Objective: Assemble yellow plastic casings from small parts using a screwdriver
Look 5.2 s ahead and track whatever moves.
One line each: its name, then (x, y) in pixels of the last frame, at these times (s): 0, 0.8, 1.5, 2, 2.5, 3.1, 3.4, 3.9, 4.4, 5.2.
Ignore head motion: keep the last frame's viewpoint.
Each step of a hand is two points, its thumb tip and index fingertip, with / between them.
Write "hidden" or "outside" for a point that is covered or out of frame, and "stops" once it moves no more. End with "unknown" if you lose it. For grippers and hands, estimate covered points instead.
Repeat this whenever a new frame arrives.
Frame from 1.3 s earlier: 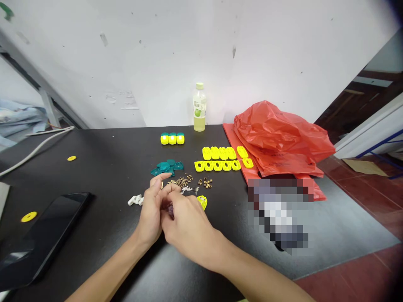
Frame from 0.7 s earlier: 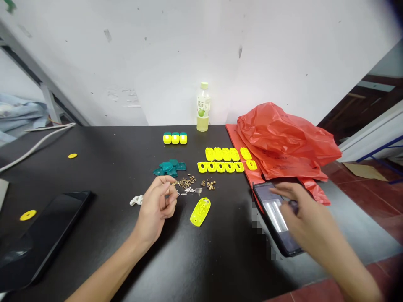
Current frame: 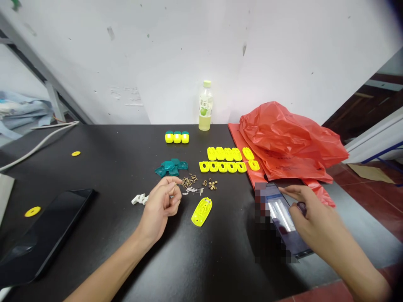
purple-handled screwdriver: (302, 208) (321, 235) (178, 215) (183, 211) (207, 190) (178, 172) (168, 174) hidden hidden (216, 184)
left hand: (178, 181)/(181, 184) (175, 182)/(182, 183) (170, 184)/(179, 182) (166, 191)/(174, 182) (179, 181)/(177, 195) (139, 174)/(140, 172) (133, 173)/(135, 170) (135, 168)/(143, 165) (164, 187)/(169, 184) (207, 215)/(210, 202)
right hand: (294, 206)/(285, 190) (306, 229)/(295, 210) (177, 217)/(171, 221) (169, 217)/(171, 226) (192, 192)/(189, 195) (173, 182)/(175, 185) (164, 180)/(167, 183) (165, 181)/(159, 185) (184, 167)/(178, 165) (214, 178)/(212, 176)

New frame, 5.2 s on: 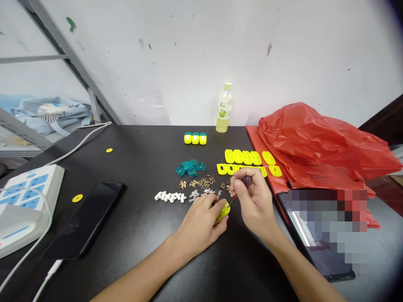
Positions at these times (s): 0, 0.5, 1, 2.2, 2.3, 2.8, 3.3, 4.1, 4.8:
purple-handled screwdriver: (240, 188) (242, 189) (242, 191) (241, 199) (243, 199) (241, 201) (237, 200) stops
left hand: (226, 218)/(228, 205) (225, 218)/(229, 205) (224, 218)/(229, 207) (227, 217)/(234, 213) stops
right hand: (237, 182)/(236, 179) (239, 183)/(239, 181) (238, 188)/(235, 186) (239, 201)/(245, 199) (241, 200)/(247, 200) (243, 206)/(247, 206) (240, 202)/(237, 190) (242, 200)/(237, 181) (241, 199)/(242, 181)

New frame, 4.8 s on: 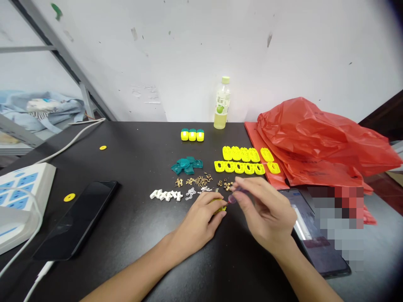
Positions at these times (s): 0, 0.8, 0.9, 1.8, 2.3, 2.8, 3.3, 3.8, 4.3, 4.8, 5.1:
purple-handled screwdriver: (233, 197) (234, 197) (234, 197) (239, 194) (238, 195) (242, 200) (232, 207) (235, 204) (236, 199) (233, 201) (233, 202)
yellow casing half: (222, 208) (222, 208) (221, 209) (218, 212) (220, 227) (218, 224) (211, 221) (211, 221) (217, 220) stops
left hand: (224, 212)/(231, 209) (224, 210)/(231, 209) (223, 211)/(231, 210) (223, 212)/(226, 217) (221, 209)/(222, 216) (216, 204)/(214, 213) (185, 176)/(190, 178) (192, 179)/(200, 175) (228, 231)/(224, 216) (226, 228)/(222, 218) (228, 228)/(224, 217)
right hand: (238, 198)/(238, 179) (239, 198)/(238, 180) (237, 201)/(233, 182) (248, 190)/(250, 175) (243, 187)/(240, 175) (252, 191)/(252, 178) (236, 198)/(230, 189) (239, 196)/(236, 184) (239, 197)/(241, 184) (235, 203)/(237, 191) (234, 204)/(235, 201)

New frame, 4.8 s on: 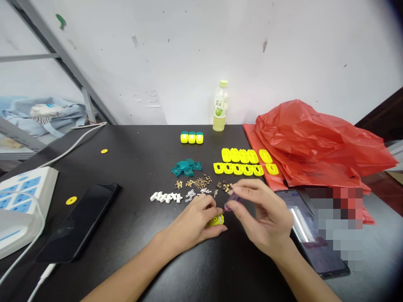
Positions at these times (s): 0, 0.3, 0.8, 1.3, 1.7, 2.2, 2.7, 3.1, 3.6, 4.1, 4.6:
purple-handled screwdriver: (231, 202) (231, 203) (230, 209) (229, 203) (228, 203) (229, 201) (229, 201) (230, 198) (231, 198) (231, 202) (258, 214)
left hand: (226, 229)/(221, 219) (227, 229)/(224, 218) (227, 230)/(223, 222) (228, 225)/(224, 221) (228, 223)/(224, 220) (228, 223)/(222, 221) (227, 223)/(221, 221) (228, 223)/(221, 221) (227, 223)/(221, 221) (225, 222)/(222, 225) (214, 202)/(217, 206)
right hand: (233, 204)/(234, 192) (233, 205)/(233, 202) (229, 215)/(226, 204) (233, 206)/(225, 190) (233, 206)/(229, 192) (234, 204)/(230, 189) (234, 206)/(230, 191) (235, 202)/(230, 183) (238, 201)/(233, 182) (235, 199)/(236, 185) (241, 183)/(239, 183)

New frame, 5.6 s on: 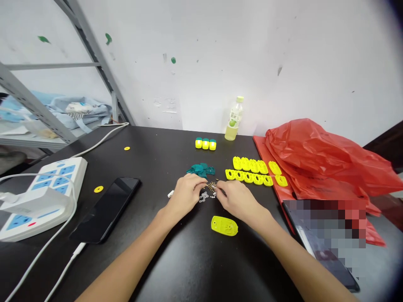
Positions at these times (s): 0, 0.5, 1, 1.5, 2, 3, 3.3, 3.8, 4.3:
purple-handled screwdriver: hidden hidden hidden hidden (271, 221) (266, 238) (254, 205) (251, 204) (242, 208)
yellow casing half: (224, 226) (224, 226) (224, 226) (222, 225) (221, 200) (228, 161) stops
assembled yellow and teal casing: (212, 145) (212, 145) (212, 145) (214, 146) (250, 206) (236, 198) (215, 195) (218, 201) (217, 200)
left hand: (202, 182)/(208, 184) (207, 184)/(215, 182) (202, 181)/(211, 175) (221, 229)/(227, 214) (225, 203)/(228, 191) (234, 162)/(238, 161) (226, 187)/(221, 176) (216, 184)/(225, 188) (215, 186)/(220, 186)
right hand: (218, 189)/(219, 195) (208, 199)/(206, 200) (216, 151)/(218, 147) (212, 148)/(215, 144) (257, 213)/(250, 202) (241, 192)/(240, 196) (238, 187)/(240, 193) (250, 207)/(260, 211) (236, 205)/(237, 204)

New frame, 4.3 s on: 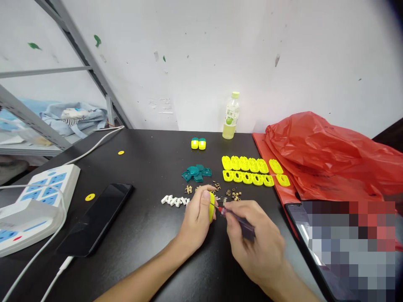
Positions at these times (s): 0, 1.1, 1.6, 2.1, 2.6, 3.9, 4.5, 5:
purple-handled screwdriver: (236, 218) (228, 208) (227, 202) (228, 205) (233, 202) (230, 204) (224, 218) (228, 201)
assembled yellow and teal casing: (212, 206) (202, 191) (200, 190) (201, 192) (197, 191) (200, 202) (205, 208) (208, 207)
left hand: (209, 191)/(216, 191) (204, 191)/(207, 181) (203, 196)/(207, 184) (202, 197)/(208, 185) (202, 200)/(215, 199) (207, 203)/(216, 196) (217, 213)/(220, 208) (217, 208)/(222, 205)
right hand: (230, 215)/(230, 214) (231, 213)/(226, 213) (230, 199)/(231, 213) (232, 205)/(228, 202) (232, 203)/(232, 198) (234, 203)/(231, 189) (224, 224)/(220, 210) (232, 210)/(241, 196)

